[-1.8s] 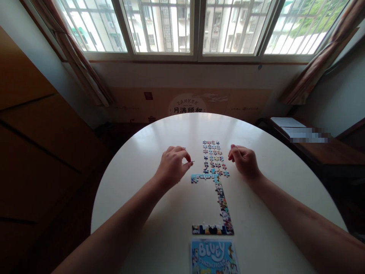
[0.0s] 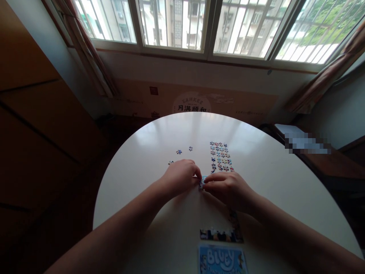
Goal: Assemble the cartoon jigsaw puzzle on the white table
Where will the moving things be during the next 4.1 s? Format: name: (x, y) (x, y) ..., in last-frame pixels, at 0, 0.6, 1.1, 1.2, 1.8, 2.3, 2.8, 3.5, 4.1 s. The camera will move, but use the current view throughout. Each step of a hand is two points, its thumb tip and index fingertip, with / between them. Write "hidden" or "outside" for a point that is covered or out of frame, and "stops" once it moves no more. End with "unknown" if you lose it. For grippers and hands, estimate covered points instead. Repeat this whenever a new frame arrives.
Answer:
left hand: (198, 180)/(202, 182) (200, 183)/(202, 183) (200, 183)/(201, 182) (200, 183)/(202, 182) (200, 180)/(202, 182) (200, 183)/(197, 181) (199, 189)/(195, 185) (190, 158)/(179, 162) (181, 150)/(175, 153)
right hand: (207, 189)/(203, 192) (207, 189)/(201, 190) (209, 191)/(200, 190) (211, 191)/(201, 190) (211, 192)/(203, 191) (211, 191)/(203, 190) (211, 191)/(204, 191) (238, 158)/(231, 157) (249, 150)/(242, 149)

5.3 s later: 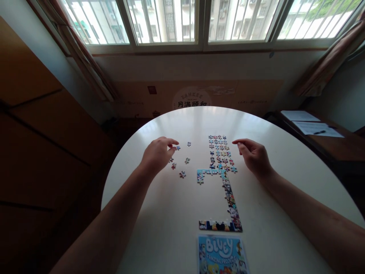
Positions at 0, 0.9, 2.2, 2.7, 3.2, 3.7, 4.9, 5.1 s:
blue-green patterned jigsaw piece: (187, 161) (185, 159) (208, 169) (206, 174) (201, 185) stops
left hand: (176, 148)/(179, 145) (187, 162)/(188, 160) (207, 168)/(204, 167) (201, 171)/(202, 171) (196, 178)/(200, 182) (196, 181)/(200, 183) stops
right hand: (238, 144)/(232, 144) (236, 148)/(230, 147) (214, 171)/(211, 171) (212, 178)/(210, 179) (209, 186)/(207, 188) (209, 186)/(206, 189) (209, 189)/(205, 192) (208, 189)/(205, 192)

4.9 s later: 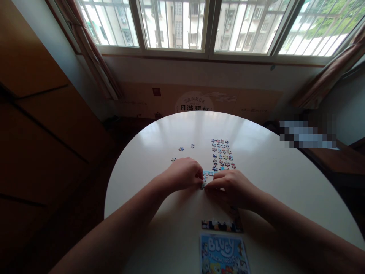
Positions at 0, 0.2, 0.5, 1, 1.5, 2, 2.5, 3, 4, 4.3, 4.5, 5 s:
left hand: (201, 183)/(202, 184) (201, 183)/(202, 184) (200, 184)/(202, 184) (199, 183)/(202, 184) (199, 179)/(203, 183) (199, 175)/(204, 174) (199, 172)/(203, 172) (201, 172)/(203, 173) (187, 152)/(186, 153) (189, 152)/(187, 154) (190, 151)/(187, 154) (192, 152)/(190, 154)
right hand: (212, 190)/(207, 193) (211, 189)/(208, 192) (211, 188)/(207, 191) (211, 188)/(208, 191) (218, 177)/(215, 179) (232, 170)/(229, 172) (245, 171)/(244, 174) (242, 176)/(240, 175) (246, 148)/(245, 148) stops

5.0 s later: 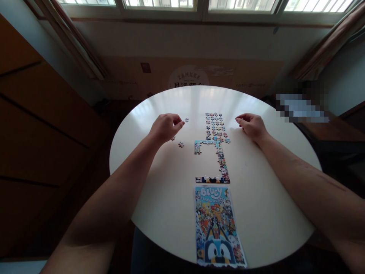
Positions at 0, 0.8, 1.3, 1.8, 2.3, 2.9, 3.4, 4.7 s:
dark multicolored jigsaw piece: (167, 132) (167, 132) (168, 131) (167, 132) (200, 130) (204, 136) (201, 142) (195, 153)
left hand: (184, 123)/(182, 126) (162, 115)/(164, 112) (166, 134)/(167, 134) (164, 136)/(165, 135) (201, 136)/(200, 132) (205, 142)/(201, 139) (203, 147)/(201, 142) (193, 150)/(197, 152)
right hand: (237, 119)/(237, 119) (237, 117)/(236, 118) (235, 117)/(234, 119) (234, 118)/(234, 119) (217, 134)/(213, 133) (209, 143)/(207, 143) (206, 147)/(203, 147) (201, 156)/(197, 158)

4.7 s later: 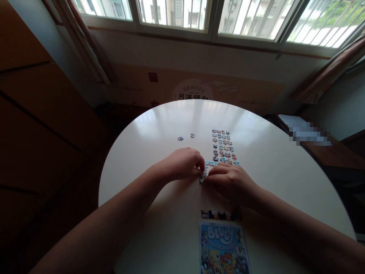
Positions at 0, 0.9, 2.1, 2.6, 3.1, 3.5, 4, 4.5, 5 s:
left hand: (200, 173)/(204, 176) (201, 173)/(204, 176) (203, 177)/(203, 174) (199, 151)/(192, 152) (186, 133)/(179, 140) (181, 130)/(174, 138) (177, 132)/(172, 138) (173, 137)/(171, 140) (175, 140)/(175, 140)
right hand: (209, 183)/(204, 184) (210, 183)/(207, 183) (213, 183)/(207, 183) (236, 158)/(230, 158) (246, 146)/(240, 147) (249, 142)/(244, 143) stops

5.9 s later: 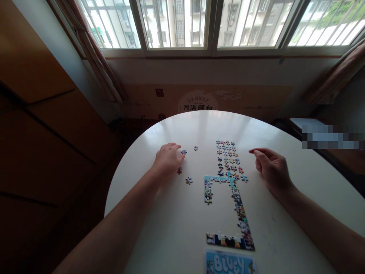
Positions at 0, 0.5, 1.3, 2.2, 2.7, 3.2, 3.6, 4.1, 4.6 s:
blue and pink jigsaw piece: (189, 180) (189, 180) (189, 180) (189, 183) (208, 177) (228, 175) (228, 179) (225, 186) (218, 197)
left hand: (184, 155)/(181, 148) (186, 154)/(187, 149) (186, 181)/(192, 178) (186, 183)/(189, 183) (206, 184)/(202, 180) (232, 184)/(221, 181) (235, 189)/(224, 184) (211, 192)/(211, 191) (204, 191)/(210, 193)
right hand: (254, 151)/(250, 152) (254, 151)/(250, 152) (255, 152)/(249, 153) (250, 157)/(244, 158) (246, 165)/(240, 164) (234, 190)/(234, 189) (235, 187)/(234, 190) (232, 191)/(229, 191) (226, 201)/(222, 202)

